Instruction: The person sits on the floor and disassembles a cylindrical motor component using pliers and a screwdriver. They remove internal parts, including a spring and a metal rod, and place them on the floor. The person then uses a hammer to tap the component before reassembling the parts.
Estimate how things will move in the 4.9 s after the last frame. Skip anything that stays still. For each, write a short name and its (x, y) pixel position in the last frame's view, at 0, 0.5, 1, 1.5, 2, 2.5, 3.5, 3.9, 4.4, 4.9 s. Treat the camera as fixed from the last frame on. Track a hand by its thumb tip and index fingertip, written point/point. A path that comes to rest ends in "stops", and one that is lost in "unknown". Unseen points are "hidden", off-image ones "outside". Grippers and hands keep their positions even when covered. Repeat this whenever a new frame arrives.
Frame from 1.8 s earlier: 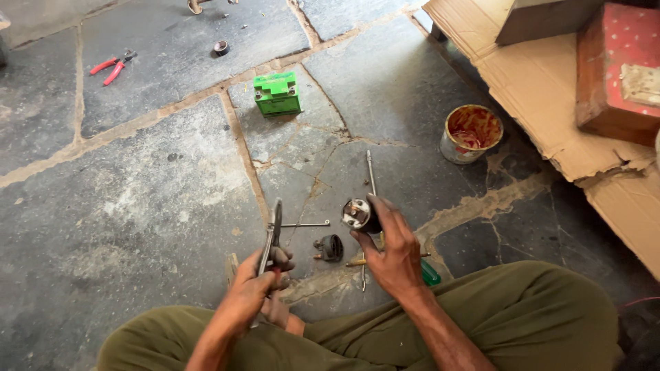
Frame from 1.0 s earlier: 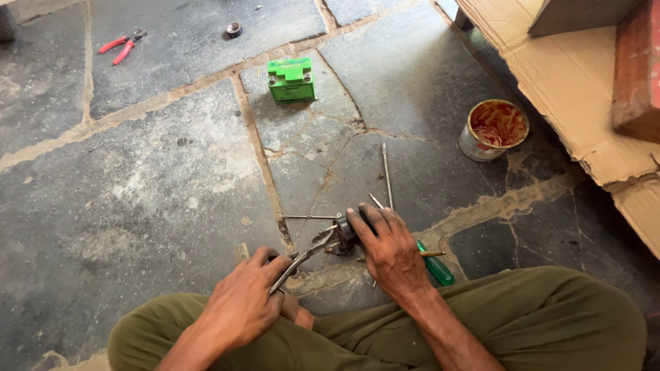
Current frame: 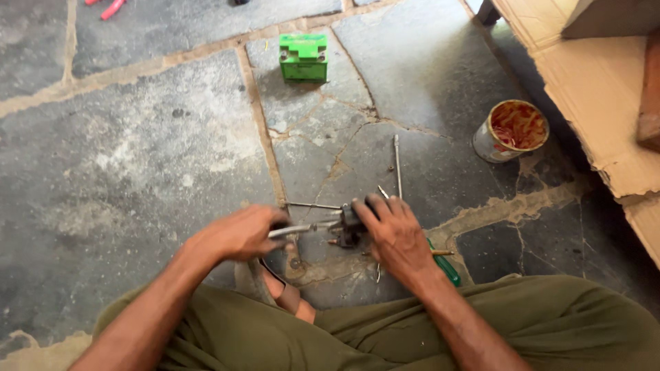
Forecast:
black cylindrical motor component: (357, 216) (350, 203) (348, 204) (351, 204) (351, 202) (352, 202) (349, 197) stops
steel pliers with one red grip: (299, 229) (301, 213) (301, 211) (302, 214) (303, 215) (304, 213) (292, 208) (293, 204) stops
T-handle socket wrench with yellow handle: (399, 191) (399, 191) (399, 191) (399, 191) (399, 191) (399, 191) (404, 199) (431, 185) (446, 192) (440, 199)
green-handled screwdriver: (435, 256) (435, 256) (435, 256) (435, 256) (435, 256) (435, 256) (406, 214) (383, 254) stops
left hand: (288, 245)/(285, 233) (283, 214)/(288, 202) (278, 212)/(288, 203) (280, 210)/(289, 199) (282, 212)/(290, 201) (282, 211)/(289, 201) (285, 211)/(280, 199) (284, 209)/(280, 197) (278, 208)/(277, 195) (277, 208)/(277, 194)
right hand: (378, 236)/(358, 201) (361, 221)/(351, 190) (357, 223)/(349, 192) (357, 223)/(352, 192) (357, 223)/(353, 192) (359, 223)/(354, 192) (411, 225)/(424, 218) (440, 189)/(433, 201) (498, 189)/(498, 188) (508, 185)/(514, 177)

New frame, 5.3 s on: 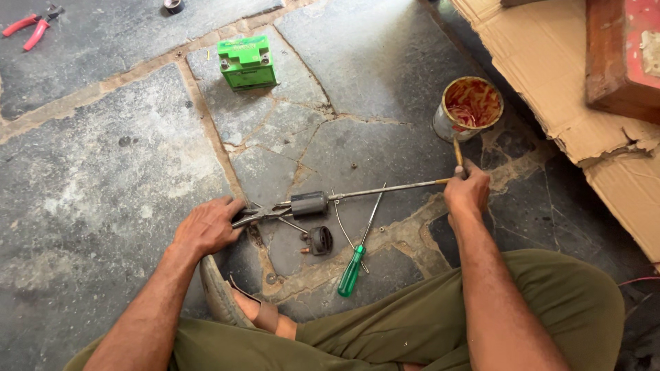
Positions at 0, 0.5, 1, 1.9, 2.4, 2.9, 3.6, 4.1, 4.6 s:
steel pliers with one red grip: (254, 215) (255, 216) (253, 216) (253, 216) (252, 217) (253, 216) (252, 215) (244, 219) (238, 228)
T-handle socket wrench with yellow handle: (399, 188) (400, 191) (398, 192) (395, 192) (394, 195) (397, 193) (402, 187) (407, 197) (416, 213)
left hand: (242, 223)/(240, 210) (243, 224)/(240, 210) (242, 224)/(241, 209) (242, 224)/(239, 211) (242, 223)/(237, 213) (240, 223)/(239, 215) (241, 222)/(241, 212) (249, 229)/(228, 188) (326, 187)/(272, 198)
right hand: (458, 168)/(462, 159) (458, 170)/(461, 162) (453, 175)/(458, 171) (434, 177)/(460, 170) (435, 182)/(458, 177) (445, 175)/(459, 175) (463, 154)/(467, 158) (465, 198)/(483, 193) (455, 195)/(457, 200)

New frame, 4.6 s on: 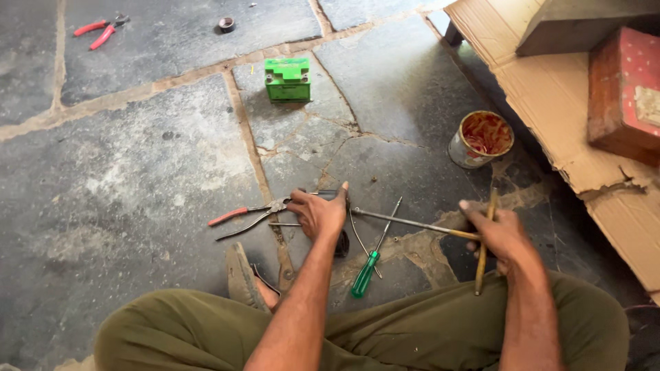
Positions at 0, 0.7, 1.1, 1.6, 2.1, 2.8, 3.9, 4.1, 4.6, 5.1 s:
black cylindrical motor component: (329, 197) (336, 203) (334, 223) (254, 212) (240, 202) (250, 208) (265, 212) (268, 212) (271, 211) (275, 213)
steel pliers with one red grip: (256, 214) (256, 214) (256, 214) (256, 214) (252, 218) (310, 191) (298, 265) (293, 270) (295, 265) (300, 255)
T-handle socket wrench with yellow handle: (423, 226) (431, 184) (400, 196) (363, 198) stops
left hand: (346, 188)/(295, 193) (356, 202)/(319, 193) (337, 202)/(330, 203) (232, 188)/(253, 190) (214, 187)/(237, 186) (226, 192)/(244, 189) (238, 192)/(259, 195) (243, 191)/(264, 197) (246, 190)/(270, 196) (255, 191)/(267, 199)
right hand: (462, 205)/(463, 213) (435, 216)/(425, 192) (409, 246)/(401, 214) (308, 224)/(299, 208) (293, 226)/(284, 209) (317, 198)/(320, 197) (306, 286)/(298, 290) (304, 290)/(293, 292) (309, 280)/(298, 290) (308, 278)/(311, 256)

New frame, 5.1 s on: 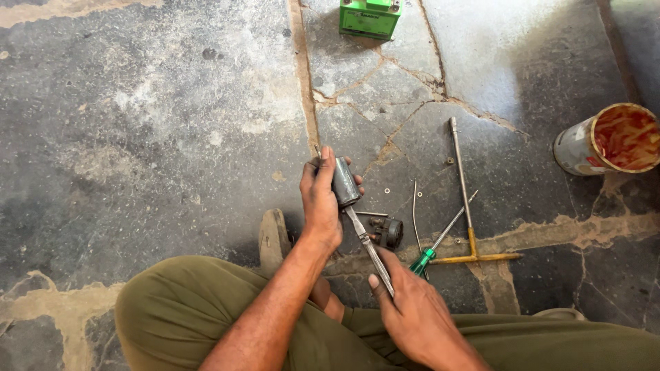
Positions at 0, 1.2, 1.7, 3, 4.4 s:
left hand: (325, 151)/(334, 160) (307, 149)/(333, 157) (320, 151)/(330, 159) (310, 151)/(339, 160) (307, 151)/(330, 157)
right hand: (374, 274)/(378, 244) (386, 266)/(354, 281) (377, 271)/(385, 262) (383, 270)/(363, 288) (387, 270)/(364, 289)

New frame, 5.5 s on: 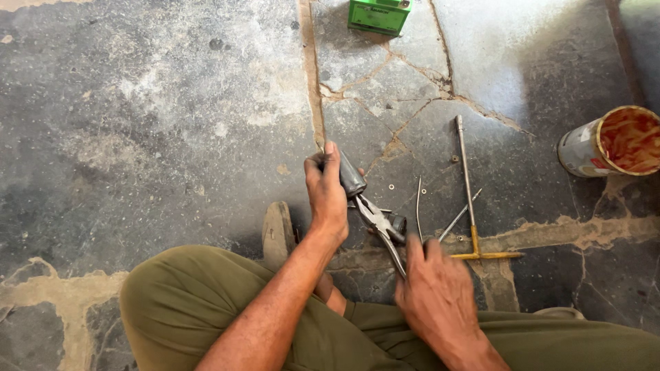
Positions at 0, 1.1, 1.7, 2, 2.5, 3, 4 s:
steel pliers with one red grip: (387, 237) (371, 251) (374, 251) (371, 252) (385, 236) (394, 231) (371, 251)
left hand: (328, 147)/(333, 156) (312, 143)/(341, 149) (312, 142)/(341, 146) (321, 141)/(344, 147) (332, 145)/(334, 159) (319, 147)/(334, 160) (321, 144)/(343, 154)
right hand: (406, 269)/(413, 238) (393, 264)/(355, 278) (395, 262)/(356, 282) (386, 267)/(359, 281) (394, 269)/(405, 232) (393, 257)/(396, 244) (386, 268)/(369, 279)

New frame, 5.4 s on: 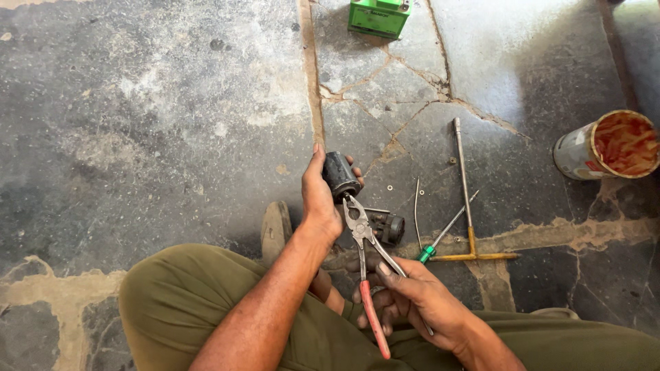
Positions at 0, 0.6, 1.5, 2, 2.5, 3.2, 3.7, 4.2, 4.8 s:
black cylindrical motor component: (340, 176) (341, 174) (344, 178) (342, 178) (348, 181) (376, 196) (384, 200) (383, 204) (389, 194)
steel pliers with one red grip: (368, 249) (371, 246) (395, 230) (435, 196) (461, 208) (449, 201) stops
left hand: (315, 146)/(337, 157) (316, 144)/(338, 154) (327, 150)/(335, 159) (319, 149)/(334, 158) (330, 152)/(339, 161) (369, 167)/(371, 180) (379, 172)/(372, 183) (379, 174)/(370, 185) (397, 176)/(377, 171)
right hand: (385, 266)/(364, 275) (391, 262)/(364, 273) (415, 254)/(415, 224) (442, 229)/(430, 220) (450, 206)/(452, 217) (399, 221)/(406, 207) (401, 221)/(405, 211) (399, 222)/(402, 209) (405, 217)/(393, 225)

